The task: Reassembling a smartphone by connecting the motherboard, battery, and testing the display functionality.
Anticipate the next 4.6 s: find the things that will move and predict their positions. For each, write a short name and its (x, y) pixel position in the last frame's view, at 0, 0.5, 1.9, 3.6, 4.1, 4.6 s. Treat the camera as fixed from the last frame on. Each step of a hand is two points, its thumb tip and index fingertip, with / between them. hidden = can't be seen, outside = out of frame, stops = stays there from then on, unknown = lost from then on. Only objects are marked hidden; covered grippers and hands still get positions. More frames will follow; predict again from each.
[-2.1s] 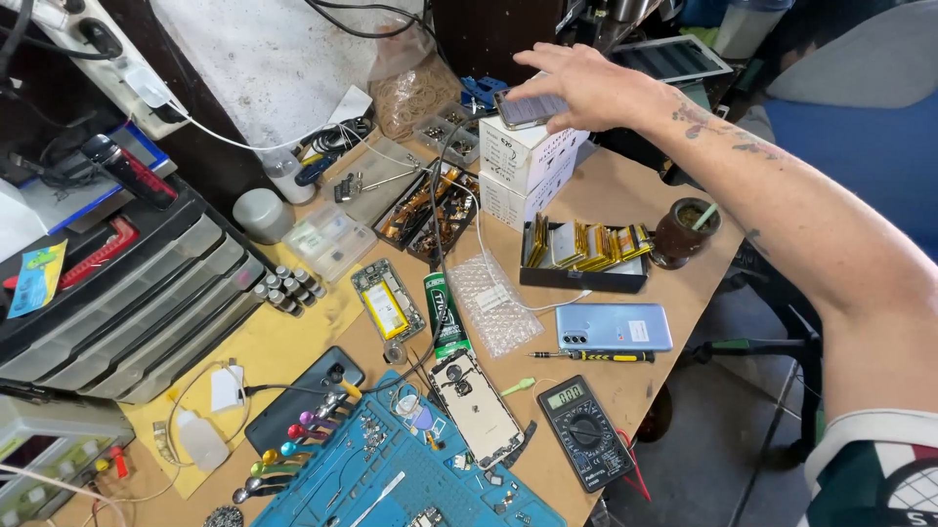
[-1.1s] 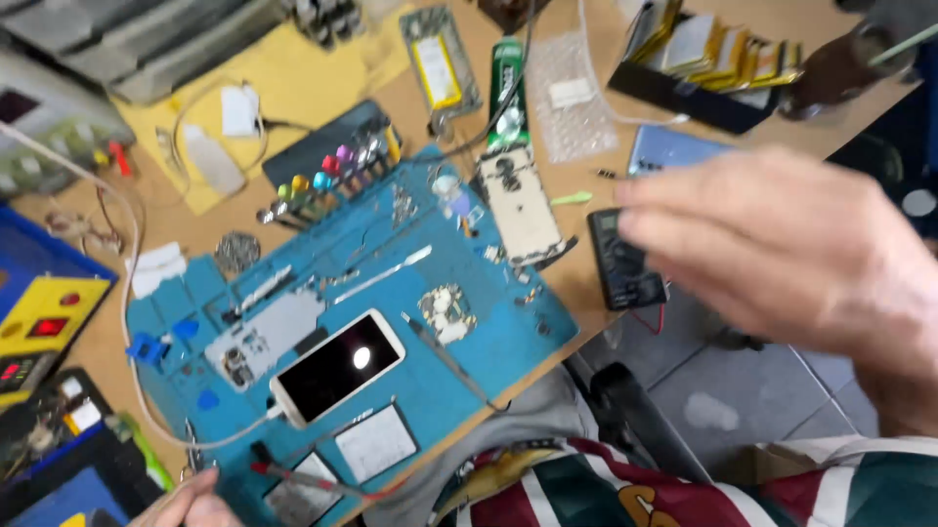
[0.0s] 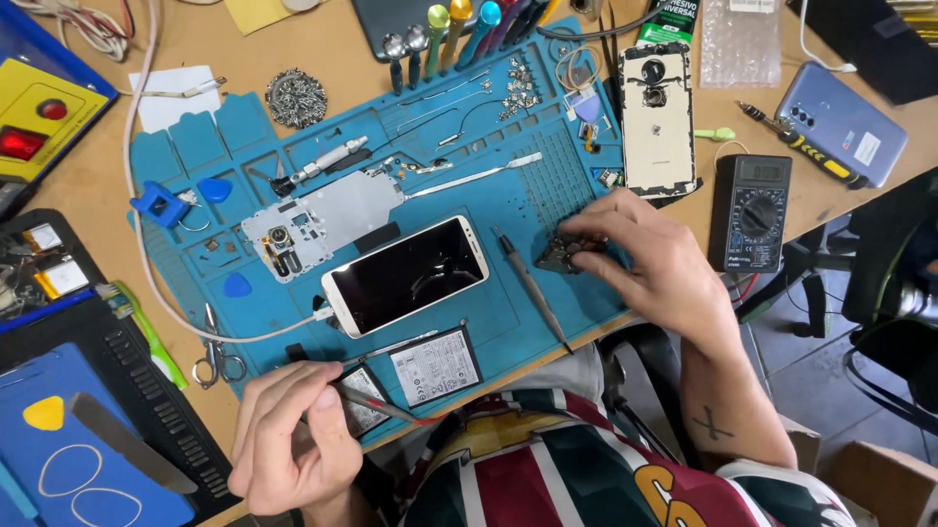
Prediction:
small phone motherboard: (566, 250) (581, 272) (574, 260) stops
left hand: (320, 387)/(325, 375) (315, 394)/(320, 382) (348, 402)/(362, 400) unknown
right hand: (574, 259)/(565, 224) (592, 252)/(572, 240) (523, 333)/(516, 332) outside outside outside

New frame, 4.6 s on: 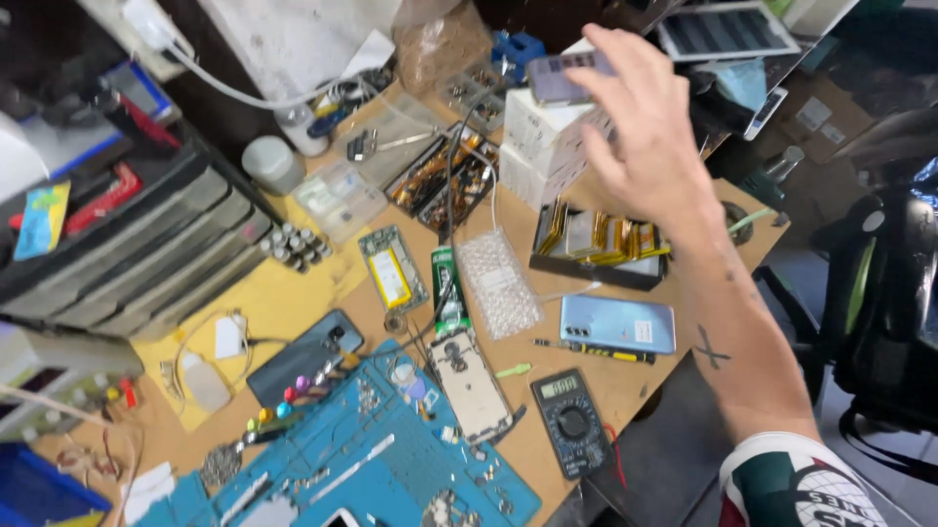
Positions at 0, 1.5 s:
left hand: (264, 502)/(275, 493) outside
right hand: (591, 126)/(574, 77) outside

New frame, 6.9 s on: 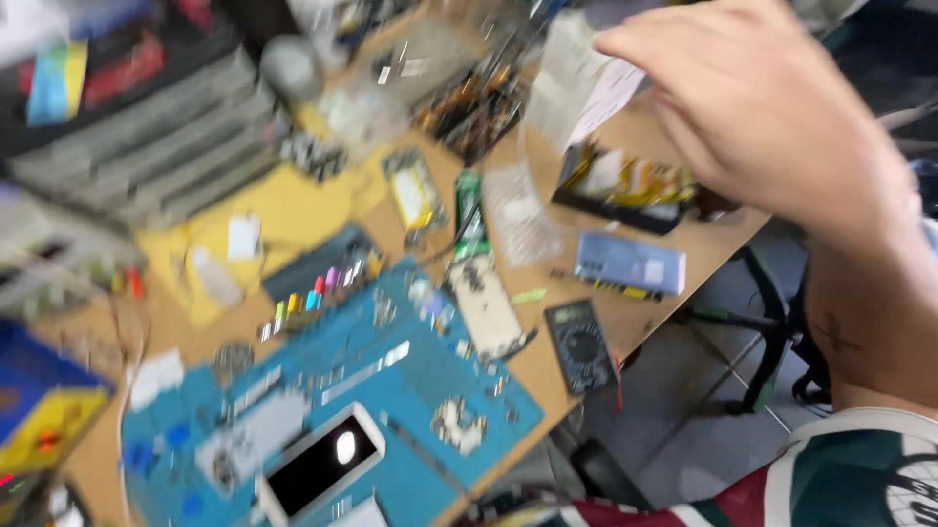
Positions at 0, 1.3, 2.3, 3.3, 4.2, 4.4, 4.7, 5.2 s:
left hand: (243, 463)/(256, 467) outside outside outside outside outside outside outside
right hand: (639, 125)/(583, 86) (474, 473)/(458, 402) (381, 526)/(373, 521) outside (366, 496)/(308, 458) (365, 496)/(312, 456) (364, 495)/(307, 460) (356, 501)/(312, 455)

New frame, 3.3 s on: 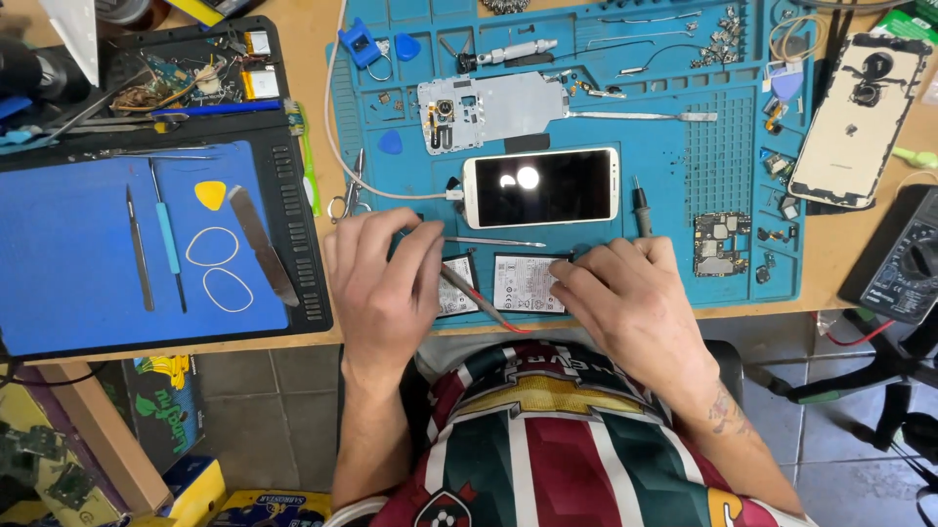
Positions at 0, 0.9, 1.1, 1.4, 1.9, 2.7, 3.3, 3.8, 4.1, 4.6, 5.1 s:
left hand: (435, 230)/(441, 227) (461, 204)/(449, 216) (461, 207)/(450, 219) (457, 206)/(454, 225) (428, 225)/(426, 240) (429, 220)/(426, 207) (428, 211)/(415, 231) (454, 160)/(436, 194) (449, 176)/(443, 200) (419, 162)/(422, 187) (428, 161)/(422, 179)
right hand: (558, 279)/(556, 276) (562, 232)/(551, 155) (558, 232)/(551, 155) (558, 231)/(542, 156) (550, 231)/(547, 155) (556, 228)/(539, 155) (551, 230)/(543, 160) (556, 232)/(544, 160) (556, 234)/(543, 161) (557, 232)/(542, 165) (562, 233)/(552, 164)

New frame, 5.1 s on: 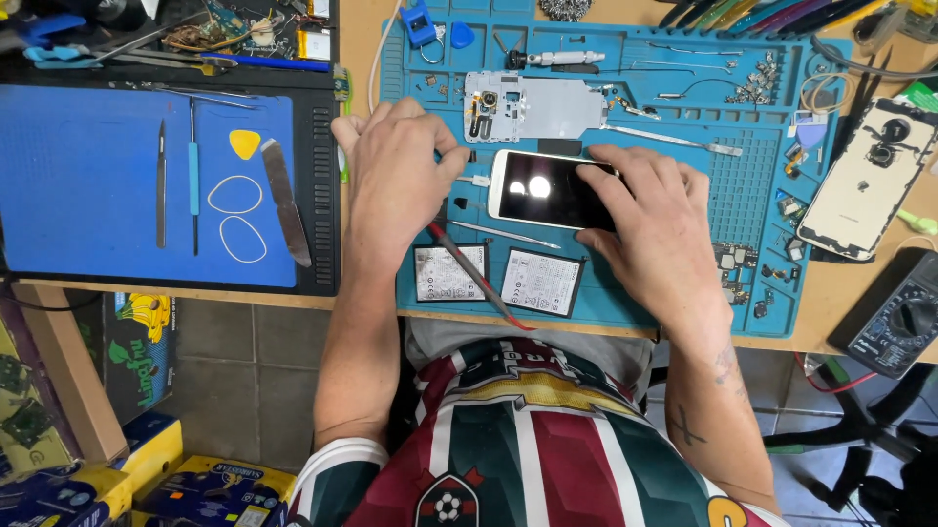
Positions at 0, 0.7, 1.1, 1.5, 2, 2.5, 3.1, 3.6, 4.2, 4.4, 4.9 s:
left hand: (461, 149)/(452, 165) (460, 168)/(458, 167) (486, 161)/(475, 159) (489, 174)/(489, 162) (481, 175)/(472, 166) (460, 170)/(466, 181) (445, 168)/(439, 191) (451, 162)/(451, 153) (457, 175)/(469, 168) (461, 173)/(469, 169) (465, 212)/(469, 214)
right hand: (580, 239)/(583, 170) (597, 248)/(606, 205) (610, 246)/(617, 206) (606, 233)/(610, 194) (595, 227)/(596, 166) (594, 227)/(593, 164) (523, 201)/(500, 169) (535, 173)/(485, 164) (512, 151)/(476, 146) (568, 141)/(507, 121) (602, 225)/(564, 196)

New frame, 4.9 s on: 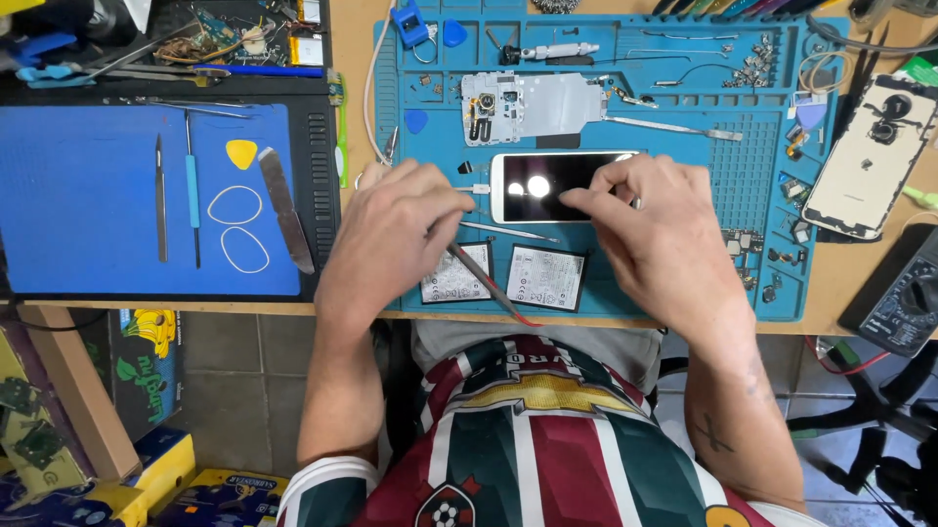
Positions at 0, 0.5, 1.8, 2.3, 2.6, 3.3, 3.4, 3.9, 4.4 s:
left hand: (466, 211)/(470, 213) (469, 211)/(463, 214) (461, 202)/(452, 212) (453, 210)/(444, 230) (451, 205)/(440, 226) (449, 203)/(439, 225) (447, 206)/(437, 227) (440, 207)/(434, 224) (459, 205)/(428, 229)
right hand: (605, 218)/(565, 190) (555, 230)/(497, 223) (511, 229)/(492, 175) (508, 224)/(490, 177) (521, 209)/(481, 216) (560, 207)/(482, 218) (566, 213)/(484, 220) (552, 213)/(480, 218) (535, 206)/(513, 202)

